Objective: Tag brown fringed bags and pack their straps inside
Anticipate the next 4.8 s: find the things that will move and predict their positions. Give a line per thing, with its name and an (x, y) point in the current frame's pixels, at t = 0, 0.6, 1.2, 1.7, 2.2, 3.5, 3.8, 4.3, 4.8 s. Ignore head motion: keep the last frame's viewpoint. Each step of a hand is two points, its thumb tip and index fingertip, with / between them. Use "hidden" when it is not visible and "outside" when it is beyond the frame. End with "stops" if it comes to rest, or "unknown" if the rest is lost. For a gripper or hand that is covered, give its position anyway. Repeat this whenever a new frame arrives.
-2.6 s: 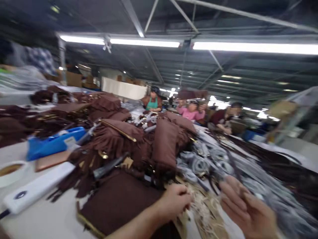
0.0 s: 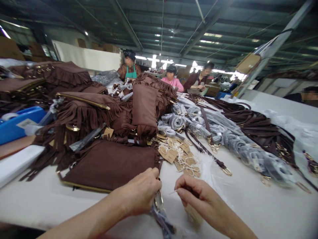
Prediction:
kraft paper tag with white string: (194, 214) (188, 213) hidden hidden hidden hidden hidden hidden (167, 192)
left hand: (153, 195)/(156, 200) (153, 192)/(157, 191) (150, 185)/(155, 192) (160, 181)/(159, 192) (157, 185)/(158, 190) (152, 185)/(158, 191) (149, 188)/(154, 192) (147, 172)/(148, 176) (145, 161)/(146, 166)
right hand: (177, 189)/(179, 199) (169, 189)/(174, 199) (164, 187)/(166, 197) (163, 185)/(164, 195) (163, 186)/(159, 187) (161, 190)/(158, 197) (160, 190)/(157, 196) (166, 187)/(159, 181) (151, 175)/(153, 181)

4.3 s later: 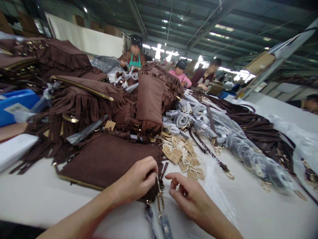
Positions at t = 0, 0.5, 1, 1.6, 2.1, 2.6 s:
kraft paper tag with white string: hidden (174, 197) (171, 196) (175, 192) (174, 204) (166, 168)
left hand: (152, 174)/(154, 178) (151, 162)/(152, 168) (154, 170)/(153, 174) (157, 174)/(154, 179) (155, 164)/(149, 166) (156, 176)/(163, 165)
right hand: (171, 190)/(164, 182) (156, 176)/(158, 183) (153, 170)/(159, 183) (159, 170)/(163, 179) (169, 197)/(167, 187) (174, 163)/(167, 165)

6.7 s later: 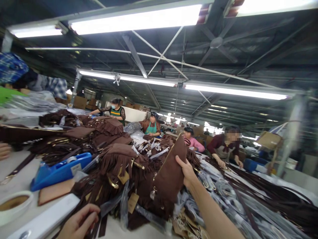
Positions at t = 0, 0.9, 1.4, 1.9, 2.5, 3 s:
brown fringed bag with gold zipper: (166, 181) (162, 186) stops
right hand: (175, 157)/(176, 155) outside/(130, 227) outside/(142, 238) outside outside outside

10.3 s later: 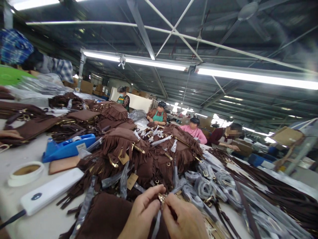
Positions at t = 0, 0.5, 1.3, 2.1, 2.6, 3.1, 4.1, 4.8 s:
brown fringed bag with gold zipper: (115, 219) (115, 219) (115, 219) outside outside outside outside outside
coiled plastic-wrapped strap: (158, 219) (150, 227) (167, 235) outside outside hidden hidden hidden
left hand: (162, 199)/(166, 189) (159, 192)/(159, 207) (174, 187)/(180, 194) outside (118, 214)/(116, 229) (105, 225)/(108, 226) (97, 227)/(111, 223) outside
right hand: (164, 204)/(165, 214) (170, 200)/(166, 210) (171, 193)/(166, 188) unknown

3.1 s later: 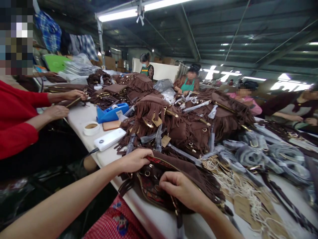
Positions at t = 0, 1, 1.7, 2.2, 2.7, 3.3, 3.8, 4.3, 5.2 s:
brown fringed bag with gold zipper: (171, 185) (181, 182) (180, 182) (179, 182) (186, 200) (179, 174) (173, 171) (165, 174) (167, 174)
left hand: (148, 164)/(151, 165) (144, 164)/(153, 163) (140, 172)/(148, 172) (142, 169)/(147, 170) (154, 167)/(162, 173) (173, 166)/(167, 166) (167, 158)/(161, 161) (158, 158)/(153, 161) (155, 162)/(154, 171)
right hand: (162, 186)/(163, 192) (152, 172)/(147, 169) (150, 172)/(147, 179) (151, 174)/(151, 181) (177, 142)/(175, 149) (182, 135)/(170, 143) (170, 149)/(164, 150) (168, 151)/(162, 149) (158, 158)/(157, 165)

